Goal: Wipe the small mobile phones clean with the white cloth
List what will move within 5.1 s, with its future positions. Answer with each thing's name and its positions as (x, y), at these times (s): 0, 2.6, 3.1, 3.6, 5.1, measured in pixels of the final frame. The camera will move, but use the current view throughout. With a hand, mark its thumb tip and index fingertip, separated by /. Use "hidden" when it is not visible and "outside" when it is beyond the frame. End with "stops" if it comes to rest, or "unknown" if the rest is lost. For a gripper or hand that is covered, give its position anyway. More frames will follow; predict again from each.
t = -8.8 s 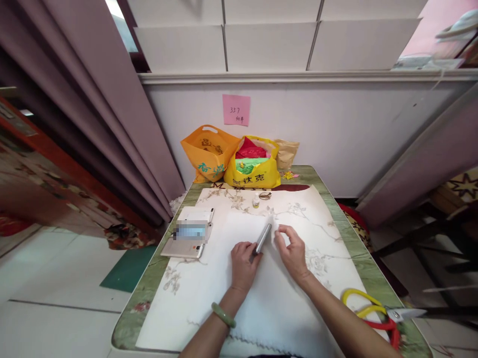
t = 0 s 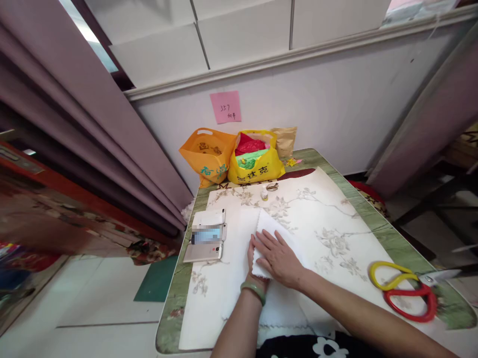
right hand: (258, 258)/(251, 243) (257, 233)/(252, 219) (275, 239)/(267, 231) (257, 237)/(249, 229) (255, 237)/(254, 222)

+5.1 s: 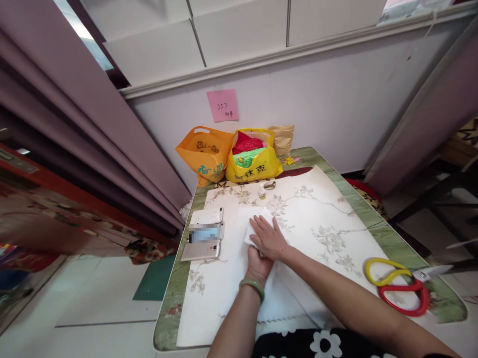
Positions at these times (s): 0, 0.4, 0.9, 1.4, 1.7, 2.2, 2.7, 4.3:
small black and silver keypad phone: hidden (266, 244) (267, 248) (268, 252) (269, 254) (265, 243) hidden (258, 234)
right hand: (252, 236)/(251, 220) (271, 225)/(267, 216) (261, 254)/(250, 242) (260, 227)/(255, 226) (268, 224)/(260, 222) (288, 227)/(281, 226) (257, 242)/(250, 234) (268, 252)/(260, 244)

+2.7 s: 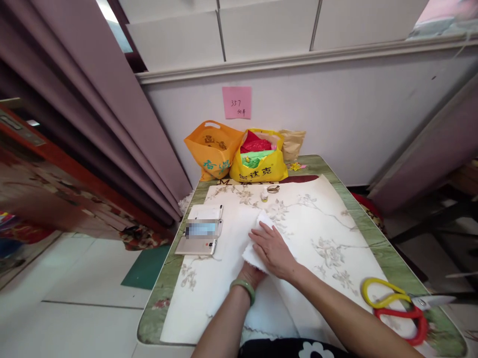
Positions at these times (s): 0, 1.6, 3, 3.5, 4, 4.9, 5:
left hand: (257, 240)/(263, 235) (257, 233)/(258, 224) (248, 235)/(257, 227) unknown
right hand: (255, 245)/(248, 236) (265, 257)/(258, 247) (237, 239)/(241, 223) (244, 242)/(242, 222) (239, 241)/(246, 223) (246, 251)/(249, 231) (241, 253)/(243, 235)

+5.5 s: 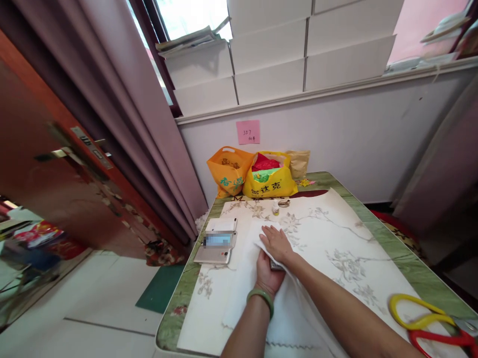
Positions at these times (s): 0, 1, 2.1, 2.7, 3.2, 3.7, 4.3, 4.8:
small black and silver keypad phone: (276, 265) hidden hidden (277, 261) (278, 252) (278, 253) (279, 253) hidden
white cloth with zigzag edge: (285, 300) (285, 296) (286, 299) (292, 291) (299, 293) (307, 300) (303, 302) (285, 301)
left hand: (267, 242)/(279, 234) (264, 245)/(271, 236) (259, 247)/(271, 238) (260, 243)/(279, 238) stops
right hand: (261, 237)/(263, 228) (255, 246)/(256, 234) (256, 252)/(255, 239) (291, 234)/(288, 224) (327, 303)/(330, 299) (336, 282)/(335, 272) (294, 241)/(291, 243) (252, 254)/(254, 235)

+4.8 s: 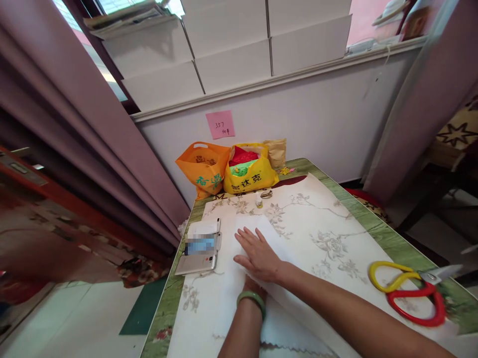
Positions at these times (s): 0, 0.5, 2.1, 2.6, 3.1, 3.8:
white cloth with zigzag edge: (276, 298) (276, 286) (272, 276) (270, 294) (273, 291) (276, 283)
right hand: (237, 257)/(238, 235) (236, 244)/(239, 228) (243, 240)/(248, 224) (251, 258)/(254, 236) (240, 254)/(243, 234) (302, 298)/(305, 286)

